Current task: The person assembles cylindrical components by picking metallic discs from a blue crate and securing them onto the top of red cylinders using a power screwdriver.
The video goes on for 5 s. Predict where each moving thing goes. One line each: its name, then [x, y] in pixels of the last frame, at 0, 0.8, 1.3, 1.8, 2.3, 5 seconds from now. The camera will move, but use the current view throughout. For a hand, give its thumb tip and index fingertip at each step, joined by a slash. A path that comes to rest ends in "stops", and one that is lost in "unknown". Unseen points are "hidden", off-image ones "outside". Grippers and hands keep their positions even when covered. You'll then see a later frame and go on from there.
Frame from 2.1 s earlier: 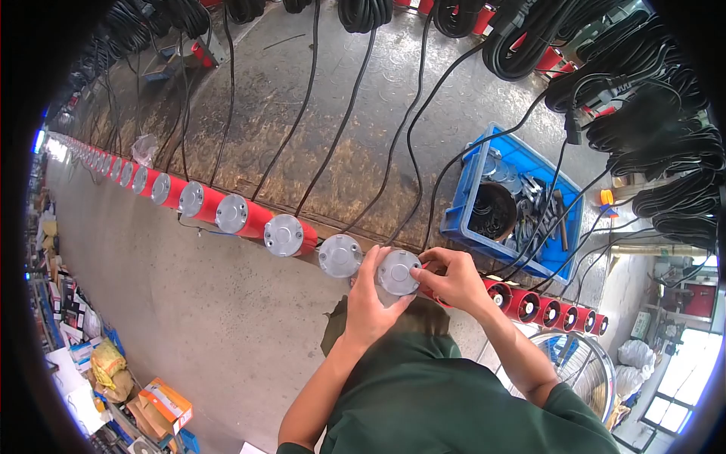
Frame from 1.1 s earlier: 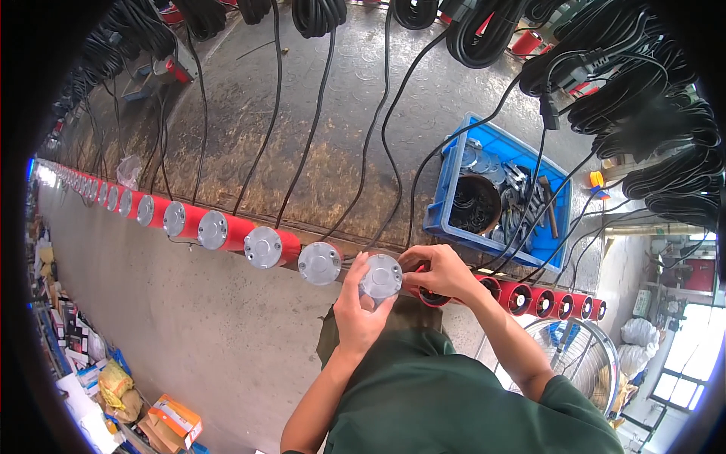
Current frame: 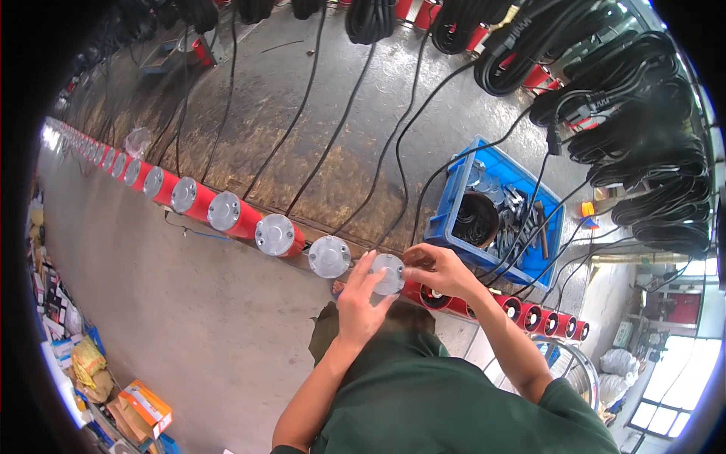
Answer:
silver metal disc cap: [387, 274] [383, 278] [410, 275] [453, 277] [379, 285] [402, 267]
dark-handled pliers: hidden hidden hidden hidden [545, 235] [410, 278]
left hand: [394, 297]/[383, 269] [407, 290]/[375, 254] [370, 281]/[355, 258] [371, 290]/[341, 271] [404, 295]/[365, 258] [419, 284]/[395, 245]
right hand: [405, 269]/[405, 257] [386, 249]/[372, 249] [469, 235]/[470, 223] [492, 245]/[502, 234] [547, 248]/[547, 249] [435, 302]/[434, 302]

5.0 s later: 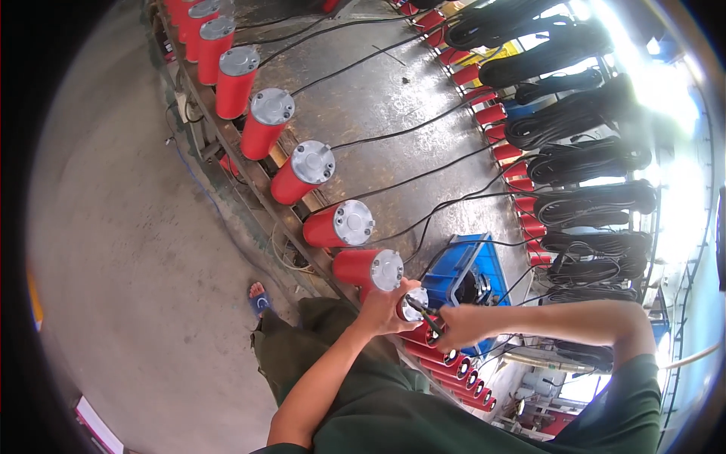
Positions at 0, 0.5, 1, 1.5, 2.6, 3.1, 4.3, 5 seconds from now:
silver metal disc cap: [414, 303] [414, 305] [415, 305] [415, 305] [441, 311] stops
silver metal disc cap: hidden hidden hidden hidden hidden hidden [453, 269] [446, 310]
dark-handled pliers: [425, 314] [430, 298] [424, 310] [428, 301] [487, 346] hidden hidden hidden
left hand: [418, 322]/[417, 283] [417, 321]/[418, 283] [418, 319]/[418, 282] [417, 320]/[418, 282] [344, 310]/[377, 287] [469, 271]/[474, 266] [457, 280]/[449, 253] [447, 293]/[453, 289]
right hand: [445, 339]/[438, 340] [446, 345]/[445, 341] [433, 340]/[437, 340] [448, 326]/[451, 310] [480, 360]/[477, 353] [460, 314]/[477, 312] [440, 260]/[441, 260] [487, 291]/[487, 285]

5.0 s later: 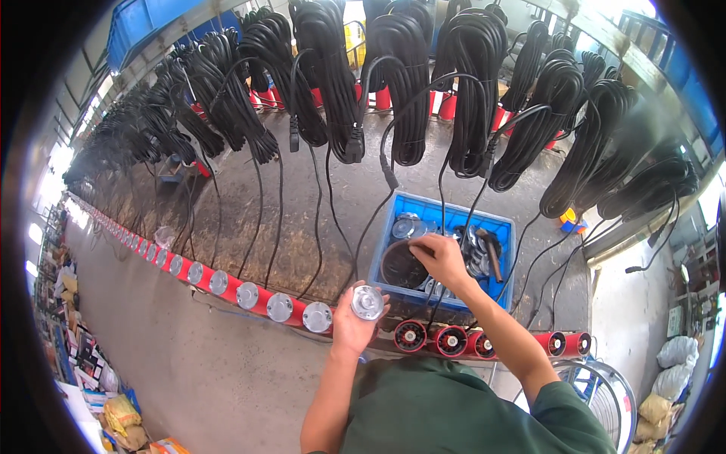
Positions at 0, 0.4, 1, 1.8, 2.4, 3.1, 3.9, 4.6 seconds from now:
silver metal disc cap: [366, 302] [395, 312] [350, 316] [323, 358] [331, 360] [337, 358] [359, 357] [365, 329]
left hand: [347, 289]/[363, 280] [392, 322]/[396, 286] [359, 332]/[334, 298] [314, 359]/[311, 342] [324, 359]/[321, 344] [331, 355]/[328, 340] [358, 359]/[351, 345] [379, 345]/[344, 312]
right hand: [413, 252]/[410, 245] [400, 297]/[396, 286] [392, 299]/[395, 293] [413, 272]/[412, 268] [374, 332]/[370, 320] [370, 338]/[363, 321] [371, 366]/[369, 352] [378, 328]/[383, 323]

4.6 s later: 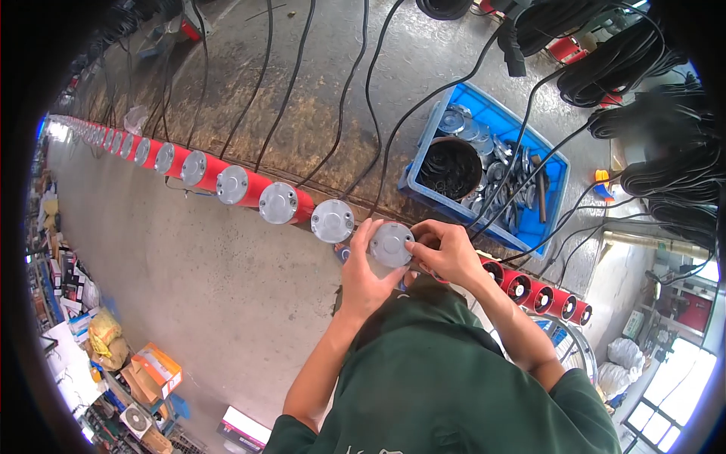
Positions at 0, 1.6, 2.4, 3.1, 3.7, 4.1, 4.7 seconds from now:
dark-handled pliers: hidden hidden hidden hidden hidden [531, 191] [456, 237]
left hand: [404, 267]/[368, 218] [399, 265]/[388, 235] [411, 259]/[380, 228] [421, 267]/[389, 229] [382, 251]/[365, 230] [412, 256]/[378, 217] [423, 259]/[399, 219]
right hand: [409, 245]/[412, 238] [414, 253]/[412, 237] [382, 217]/[381, 216] [396, 225]/[388, 226] [475, 196]/[509, 202] [522, 205]/[526, 206] [500, 246]/[457, 216]

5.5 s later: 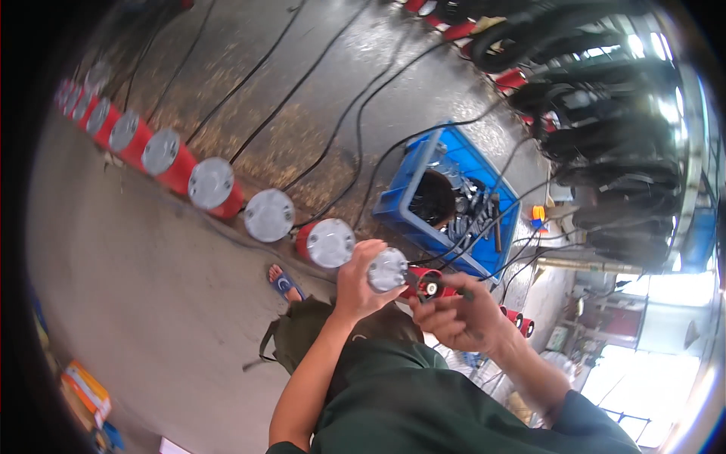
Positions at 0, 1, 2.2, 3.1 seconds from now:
silver metal disc cap: hidden hidden [396, 179] [448, 259]
left hand: [401, 283]/[385, 244] [348, 300]/[360, 269] [407, 187]/[389, 153] [427, 238]/[446, 223]
right hand: [448, 280]/[423, 296] [413, 219]/[415, 213] [406, 186]/[407, 187] [462, 247]/[461, 237]

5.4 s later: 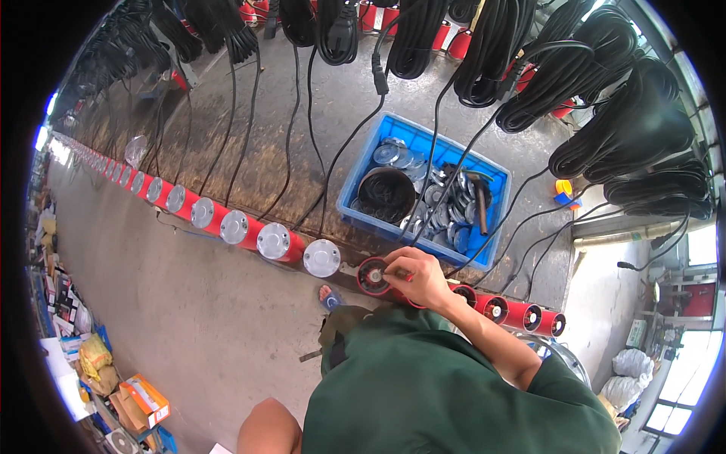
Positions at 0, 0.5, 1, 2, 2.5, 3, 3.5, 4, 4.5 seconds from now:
silver metal disc cap: hidden hidden hidden [393, 297] [378, 276] [377, 277] [377, 279] [377, 279] [392, 288]
right hand: [388, 279]/[390, 272] [384, 285]/[382, 278] [381, 284]/[376, 269] [407, 292]/[408, 282] [393, 273]/[396, 264] [401, 276]/[394, 266] [399, 278]/[394, 268] [364, 257]/[367, 250] [375, 259]/[367, 258]

